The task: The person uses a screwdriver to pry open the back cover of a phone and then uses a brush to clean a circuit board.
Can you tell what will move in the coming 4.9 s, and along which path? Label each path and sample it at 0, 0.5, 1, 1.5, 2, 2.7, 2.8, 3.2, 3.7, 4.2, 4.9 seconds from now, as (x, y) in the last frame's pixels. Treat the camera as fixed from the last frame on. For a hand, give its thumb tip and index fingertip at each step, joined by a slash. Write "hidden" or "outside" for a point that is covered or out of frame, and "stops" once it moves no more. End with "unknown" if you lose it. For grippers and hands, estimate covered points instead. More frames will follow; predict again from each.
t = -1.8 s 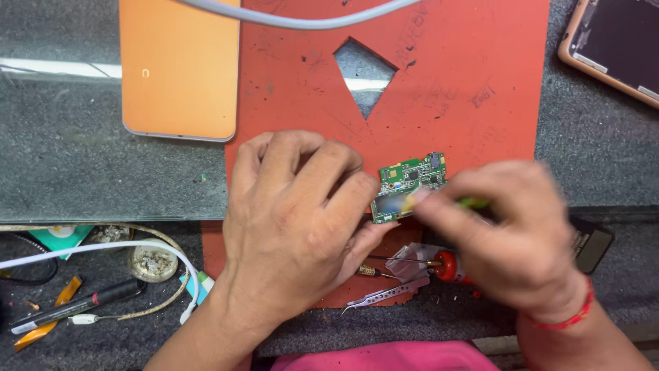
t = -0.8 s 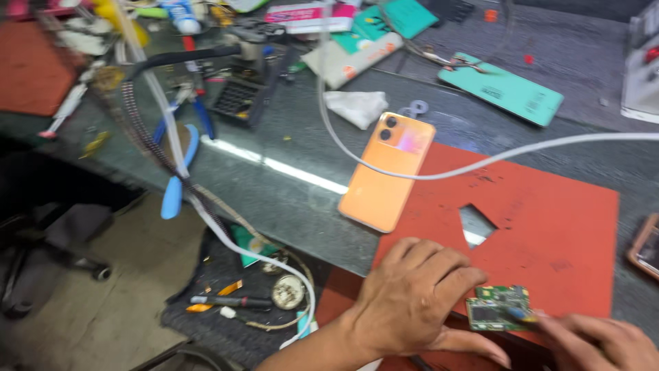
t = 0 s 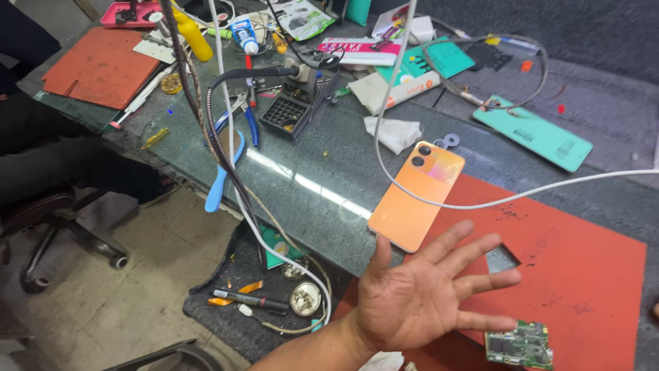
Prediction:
green, yellow and blue toothbrush: hidden hidden hidden outside outside (552, 370) (600, 353) (597, 357) (555, 361) (550, 364) (544, 362)
left hand: (378, 234)/(468, 220) (385, 217)/(465, 219) (386, 217)/(466, 217) (521, 361)/(494, 310) (511, 359)/(489, 313) (517, 360)/(495, 313) (510, 355)/(494, 311) (510, 354)/(492, 312) (526, 357)/(448, 249) (508, 365)/(508, 317) (508, 354)/(519, 316)
right hand: (614, 343)/(610, 325) (631, 345)/(606, 324) (628, 345)/(604, 323) outside/(584, 349) outside/(554, 366) (573, 357)/(570, 340) (578, 359)/(576, 342) (585, 369)/(583, 351) (549, 358)/(548, 347) outside/(544, 358) outside/(541, 359)

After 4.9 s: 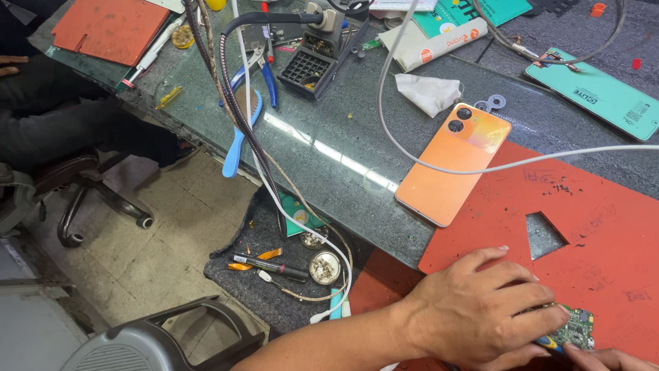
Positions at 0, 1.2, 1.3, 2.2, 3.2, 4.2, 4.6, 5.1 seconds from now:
green, yellow and blue toothbrush: (569, 355) outside outside (581, 366) (578, 364) (582, 363) outside outside
left hand: (541, 353)/(556, 314) (564, 369)/(596, 326) outside/(597, 332) (524, 329)/(458, 193) outside (387, 340)/(234, 284) outside/(603, 346) outside/(592, 325)
right hand: (578, 370)/(566, 351) outside/(656, 362) outside outside/(573, 357) outside/(577, 370) outside/(574, 362) outside outside

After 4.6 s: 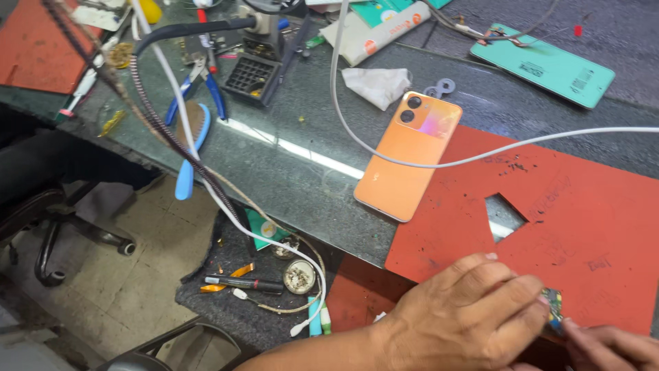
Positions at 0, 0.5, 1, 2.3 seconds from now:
green, yellow and blue toothbrush: (566, 330) (600, 342) (619, 336) (610, 342)
left hand: (539, 338)/(543, 300) (523, 331)/(535, 280) (523, 334)/(535, 278) (530, 341)/(508, 280)
right hand: (568, 336)/(565, 319) (592, 352)/(561, 330) (613, 353)/(574, 324) (625, 368)/(590, 326)

